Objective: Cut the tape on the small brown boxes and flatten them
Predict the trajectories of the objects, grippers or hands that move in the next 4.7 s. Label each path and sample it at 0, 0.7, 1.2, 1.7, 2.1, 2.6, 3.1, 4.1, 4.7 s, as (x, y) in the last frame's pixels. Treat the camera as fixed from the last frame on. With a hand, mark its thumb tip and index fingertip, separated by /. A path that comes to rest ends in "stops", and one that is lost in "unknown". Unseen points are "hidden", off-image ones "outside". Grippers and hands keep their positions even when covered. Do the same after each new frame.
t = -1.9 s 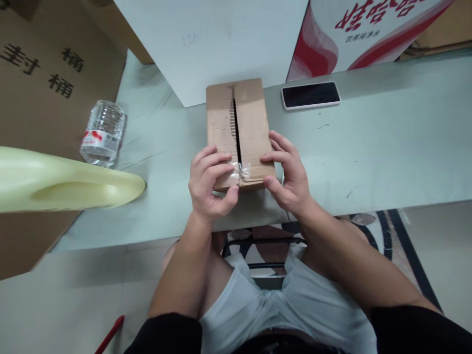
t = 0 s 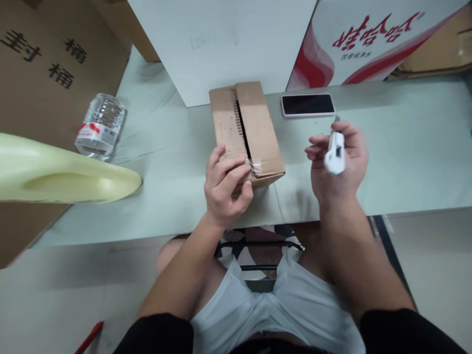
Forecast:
small brown cardboard box: (246, 135) (237, 132) (237, 131) (237, 131) (238, 131) (238, 132) (236, 134) (218, 137) (226, 140)
white utility knife: (336, 149) (305, 206) (299, 209) (292, 212) (306, 220) (312, 225) (373, 201) (287, 168) (290, 166)
left hand: (245, 181)/(251, 170) (247, 185)/(250, 173) (247, 184)/(250, 174) (247, 184)/(250, 173) (246, 184)/(248, 174) (245, 185)/(248, 175) (243, 186)/(238, 167) (172, 165)/(160, 145) (165, 153)/(166, 139)
right hand: (323, 142)/(326, 130) (259, 179)/(263, 177) (260, 181)/(260, 181) (258, 181)/(259, 183) (263, 188)/(264, 189) (266, 191)/(267, 194) (314, 173)/(321, 169) (286, 175)/(282, 164) (286, 172)/(287, 163)

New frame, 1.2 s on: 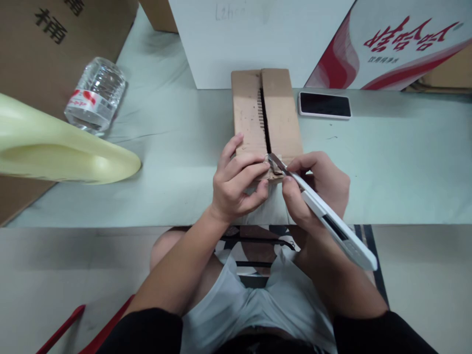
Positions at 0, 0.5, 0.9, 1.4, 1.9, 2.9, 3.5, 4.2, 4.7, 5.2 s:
small brown cardboard box: (265, 120) (265, 120) (266, 121) (267, 121) (266, 123) (243, 125) (244, 130) (255, 132) (269, 126) (270, 122)
white utility knife: (324, 212) (316, 214) (331, 225) (340, 231) (407, 212) (297, 168) (300, 167) (297, 168) hidden hidden
left hand: (267, 180)/(272, 169) (267, 180)/(272, 169) (266, 180)/(271, 170) (265, 181)/(271, 170) (262, 181)/(264, 160) (189, 150)/(176, 125) (177, 135)/(179, 120) (194, 141)/(210, 139) (223, 149)/(203, 118) (215, 143)/(209, 136)
right hand: (283, 179)/(284, 179) (281, 179)/(283, 181) (286, 186)/(289, 188) (289, 190)/(292, 193) (341, 176)/(354, 172) (296, 174)/(293, 164) (296, 172)/(298, 162) (297, 163)/(300, 153) (315, 159)/(308, 130) (312, 156)/(305, 169)

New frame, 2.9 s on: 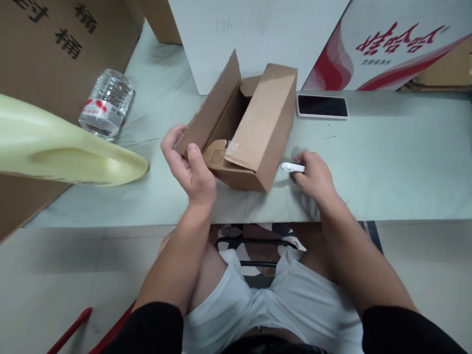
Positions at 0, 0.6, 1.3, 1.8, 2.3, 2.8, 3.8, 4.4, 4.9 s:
small brown cardboard box: (243, 126) (245, 131) (256, 132) (268, 127) (266, 124) (277, 128) (270, 124) (264, 148) (250, 157)
left hand: (194, 150)/(182, 128) (182, 138)/(184, 123) (199, 142)/(213, 140) (225, 149)/(206, 121) (217, 144)/(211, 138) unknown
right hand: (296, 173)/(293, 163) (296, 171)/(297, 162) (296, 161)/(299, 152) (313, 156)/(306, 130) (309, 154)/(304, 167) (293, 161)/(296, 153) (288, 164)/(296, 147) (335, 147)/(320, 150) (346, 146)/(316, 153)

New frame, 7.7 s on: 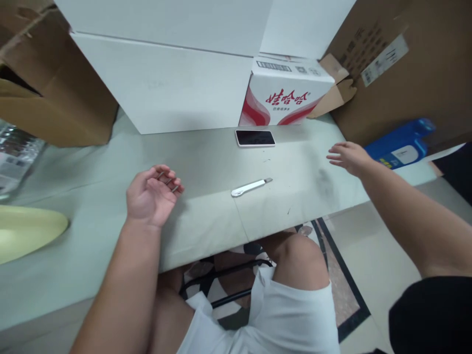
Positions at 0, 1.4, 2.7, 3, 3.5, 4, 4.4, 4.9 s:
small brown cardboard box: (59, 93) (158, 222) (165, 207) (165, 203) (170, 211) (160, 184) (157, 180) (196, 172)
left hand: (156, 170)/(162, 171) (139, 196)/(119, 185) (51, 226)/outside (49, 216)/(30, 190) (112, 193)/(127, 185) (91, 189)/(101, 176) (87, 188)/(87, 175) (134, 184)/(168, 202)
right hand: (328, 149)/(332, 147) (213, 240)/(220, 255) (213, 216)/(221, 204) (209, 219)/(224, 183) (217, 219)/(207, 200) (220, 211)/(217, 184) (214, 204)/(211, 188) (218, 247)/(205, 198)

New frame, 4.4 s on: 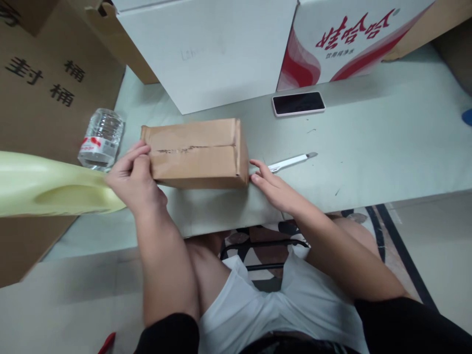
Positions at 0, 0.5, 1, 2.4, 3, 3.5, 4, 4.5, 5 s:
small brown cardboard box: (195, 152) (228, 141) (237, 165) (239, 180) (255, 191) (248, 194) stops
white utility knife: (291, 162) (291, 162) (291, 162) (294, 142) (308, 183) (282, 184) (279, 187) (276, 184) (282, 189)
left hand: (146, 158)/(144, 147) (177, 154)/(206, 173) unknown
right hand: (248, 176)/(245, 162) (251, 213)/(237, 164) (257, 186)/(240, 171) (297, 153)/(294, 147) (262, 175)/(263, 176) (248, 176)/(244, 170) (247, 180)/(241, 170) (246, 179)/(241, 169) (249, 181)/(245, 177)

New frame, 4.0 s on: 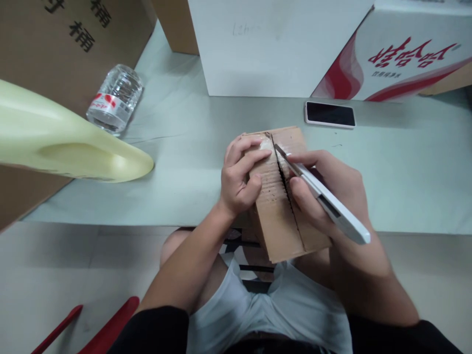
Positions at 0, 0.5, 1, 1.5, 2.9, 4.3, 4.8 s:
small brown cardboard box: (284, 195) (283, 194) (284, 193) (285, 196) (271, 146) (267, 149) (240, 143)
white utility knife: (323, 195) (318, 191) (328, 198) (349, 222) hidden hidden hidden
right hand: (291, 181)/(285, 168) (288, 179)/(284, 167) (292, 182)/(288, 176) (304, 195)/(297, 196) (332, 176)/(302, 156) (330, 151)/(321, 160) (352, 151)/(315, 164)

